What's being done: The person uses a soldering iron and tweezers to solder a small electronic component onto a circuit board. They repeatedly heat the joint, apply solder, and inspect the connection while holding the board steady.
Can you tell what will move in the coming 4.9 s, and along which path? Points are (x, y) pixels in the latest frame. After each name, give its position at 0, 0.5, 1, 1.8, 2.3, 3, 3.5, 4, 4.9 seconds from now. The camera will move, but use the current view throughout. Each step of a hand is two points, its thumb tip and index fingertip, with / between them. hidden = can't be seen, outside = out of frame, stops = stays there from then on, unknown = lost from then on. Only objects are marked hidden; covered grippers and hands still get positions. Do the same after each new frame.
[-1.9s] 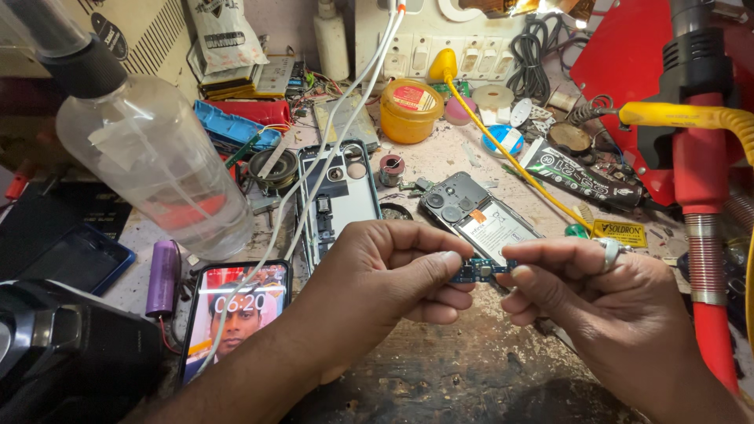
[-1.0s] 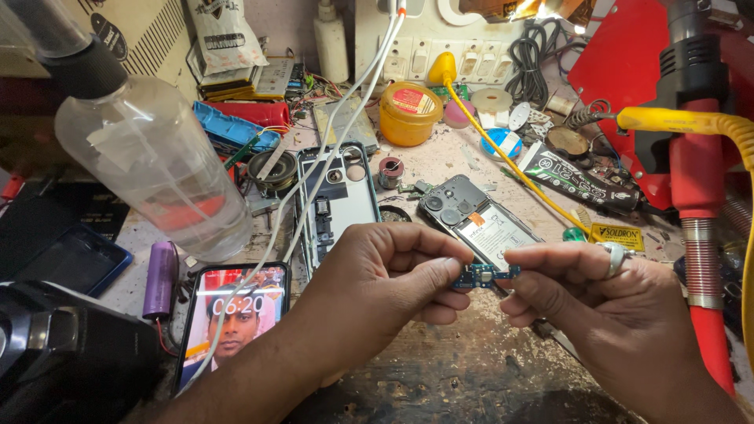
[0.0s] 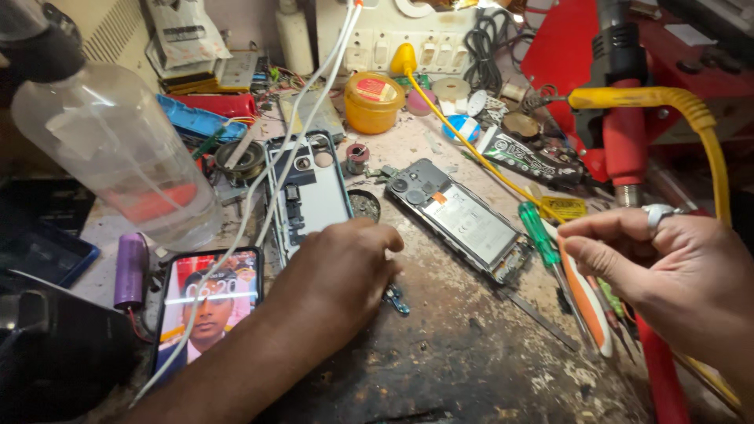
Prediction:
black tweezers: hidden hidden (285, 277) (291, 259) (350, 239) (439, 207) (356, 139) (364, 160) (382, 181)
phone back cover with white inside: (309, 194) (309, 194) (309, 194) (309, 194) (327, 206) (317, 195) stops
left hand: (399, 266)/(396, 253) (390, 211)/(396, 196) (312, 113)/(289, 67) (279, 88)/(308, 96) (289, 92)/(308, 89) (347, 124)/(347, 130) (401, 191)/(397, 181) (403, 201)/(398, 195) (414, 226)/(408, 218)
right hand: (572, 242)/(561, 232) (637, 300)/(638, 296) (566, 274)/(575, 257) (299, 306)/(316, 308) (325, 289)/(327, 284) (486, 264)/(499, 268) (447, 285)/(444, 274) (436, 305)/(430, 290) (444, 298)/(438, 289)

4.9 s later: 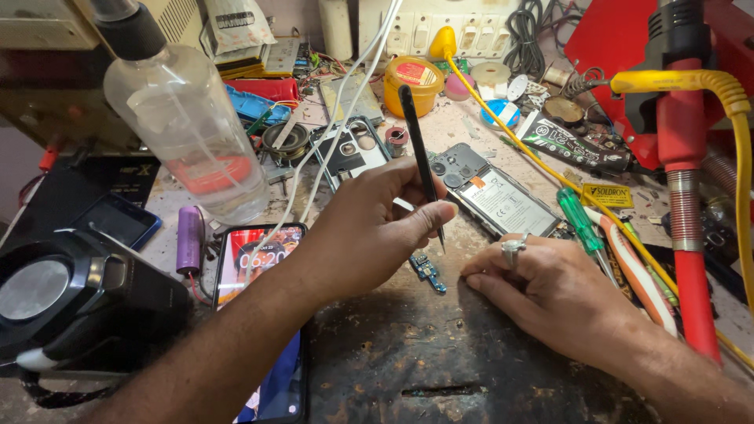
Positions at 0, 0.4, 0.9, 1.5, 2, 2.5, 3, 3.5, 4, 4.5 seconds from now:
black tweezers: (422, 163) (425, 166) (456, 176) (432, 178) (426, 176) (419, 168) (406, 179) (402, 178) stops
left hand: (450, 210)/(443, 203) (452, 212)/(443, 206) (474, 221)/(480, 229) (484, 242)/(453, 227) (435, 207)/(447, 207) (456, 201)/(446, 191) (458, 207)/(443, 197) (453, 203)/(438, 193) (450, 201)/(436, 195) (459, 200)/(442, 195)
right hand: (475, 284)/(469, 275) (477, 285)/(476, 276) (534, 237)/(521, 234) (507, 253)/(499, 246) (510, 243)/(503, 237) (502, 240)/(491, 237) (497, 239)/(484, 237) (492, 244)/(482, 241) (489, 244)/(479, 242) (501, 235)/(494, 214)

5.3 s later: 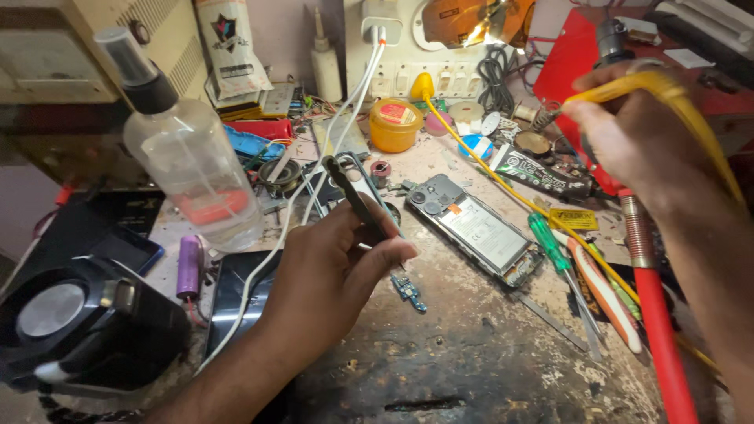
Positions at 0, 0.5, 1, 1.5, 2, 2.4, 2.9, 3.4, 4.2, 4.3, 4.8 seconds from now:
black tweezers: (362, 210) (354, 213) (362, 216) (398, 238) (403, 246) (404, 246) (401, 244) (403, 246) stops
yellow soldering iron: (591, 97) (534, 175) (507, 177) (596, 258) (570, 261) (569, 256) stops
left hand: (408, 247)/(387, 240) (396, 245)/(381, 240) (403, 249)/(388, 247) (434, 282)/(411, 273) (438, 286)/(412, 276) stops
right hand: (571, 100)/(592, 81) (511, 167)/(522, 165) (493, 174)/(508, 170) (654, 219)/(637, 243) (627, 216)/(621, 241) (627, 213)/(620, 240) (620, 211)/(614, 238) (622, 209)/(609, 239) (609, 217)/(592, 237) stops

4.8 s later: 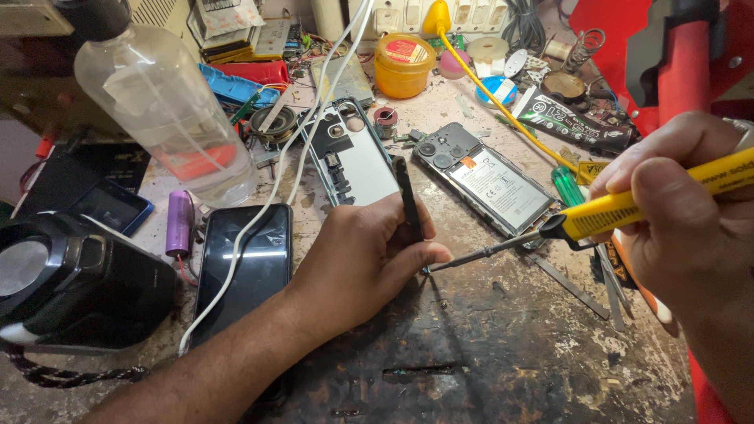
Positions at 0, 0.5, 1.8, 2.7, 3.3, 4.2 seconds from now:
yellow soldering iron: (597, 216) (600, 214) (594, 217) (609, 237) (616, 262) (620, 284)
right hand: (655, 173)/(630, 194) (657, 169)/(637, 199) (648, 172)/(621, 196) (668, 207)/(646, 225) (669, 244)/(652, 243) (674, 280)/(656, 258)

